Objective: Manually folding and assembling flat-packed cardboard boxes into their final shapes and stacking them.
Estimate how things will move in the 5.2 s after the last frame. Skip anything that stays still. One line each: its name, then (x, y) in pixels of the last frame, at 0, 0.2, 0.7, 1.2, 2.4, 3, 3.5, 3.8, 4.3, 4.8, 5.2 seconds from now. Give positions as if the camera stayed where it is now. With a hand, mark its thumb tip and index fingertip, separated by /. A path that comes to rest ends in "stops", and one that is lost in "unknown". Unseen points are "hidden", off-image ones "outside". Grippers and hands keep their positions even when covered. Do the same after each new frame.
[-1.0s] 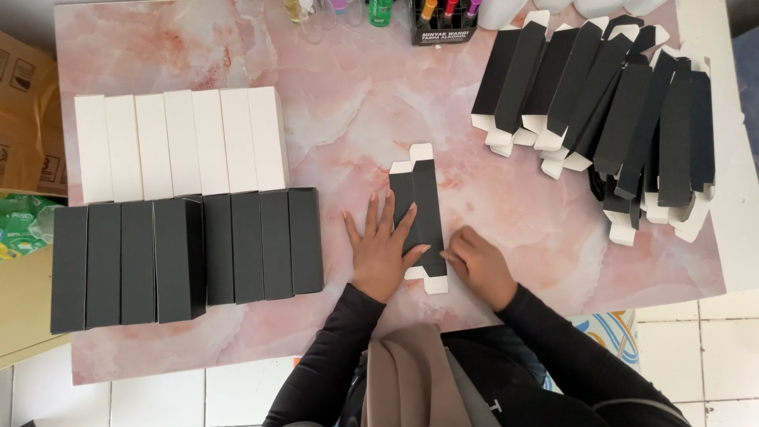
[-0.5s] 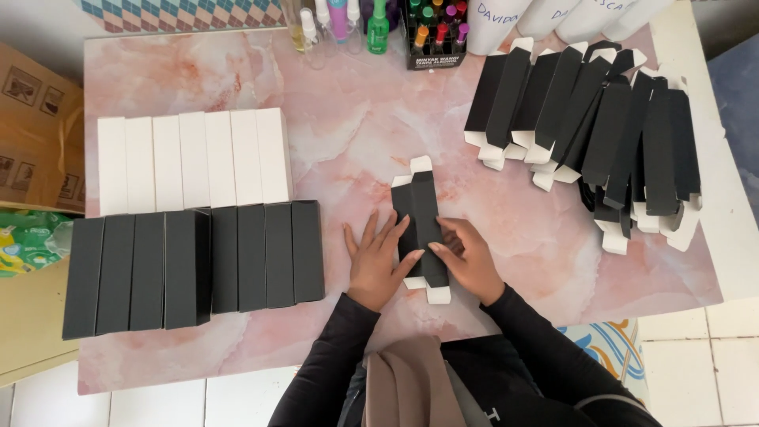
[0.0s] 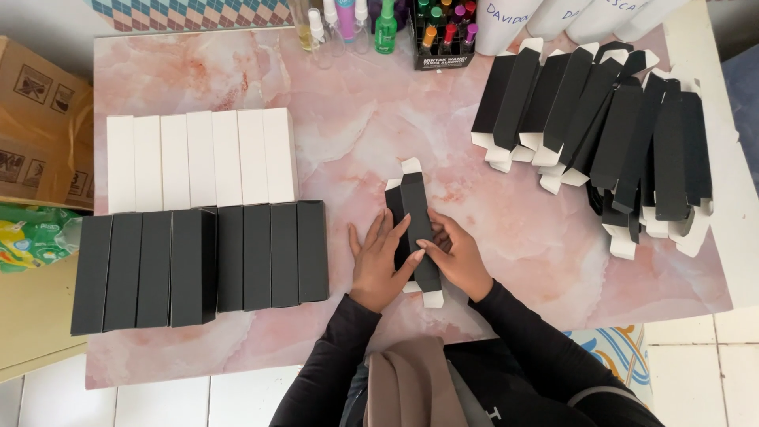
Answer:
black cardboard box with white flaps: (414, 232) (413, 233) (399, 238) (410, 240) (411, 238) (413, 238) (416, 238) (419, 240) (419, 246) (411, 265) (411, 269)
left hand: (422, 253)/(406, 215) (425, 260)/(410, 217) (418, 256)/(392, 214) (428, 254)/(416, 216) (436, 254)/(418, 216) (436, 254)/(418, 216) (435, 255)/(406, 210) (423, 247)/(412, 211) (418, 254)/(394, 210) (411, 246)/(401, 233) (411, 245)/(403, 236)
right hand: (423, 241)/(433, 208) (416, 245)/(429, 213) (405, 259)/(412, 222) (423, 256)/(431, 217) (435, 209)/(439, 209) (450, 277)/(458, 283) (435, 246)/(437, 224) (434, 240)/(446, 199) (423, 237)/(436, 229) (429, 226)/(439, 245) (415, 233)/(417, 207)

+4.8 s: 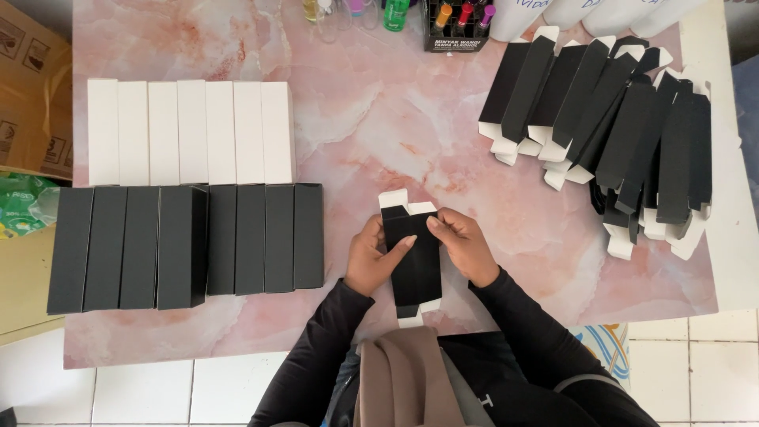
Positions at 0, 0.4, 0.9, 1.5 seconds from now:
left hand: (413, 237)/(402, 223) (412, 237)/(405, 227) (407, 235)/(388, 202) (403, 232)/(399, 217)
right hand: (432, 217)/(441, 238) (418, 224)/(422, 198) (423, 220)/(421, 231) (412, 226)/(411, 225)

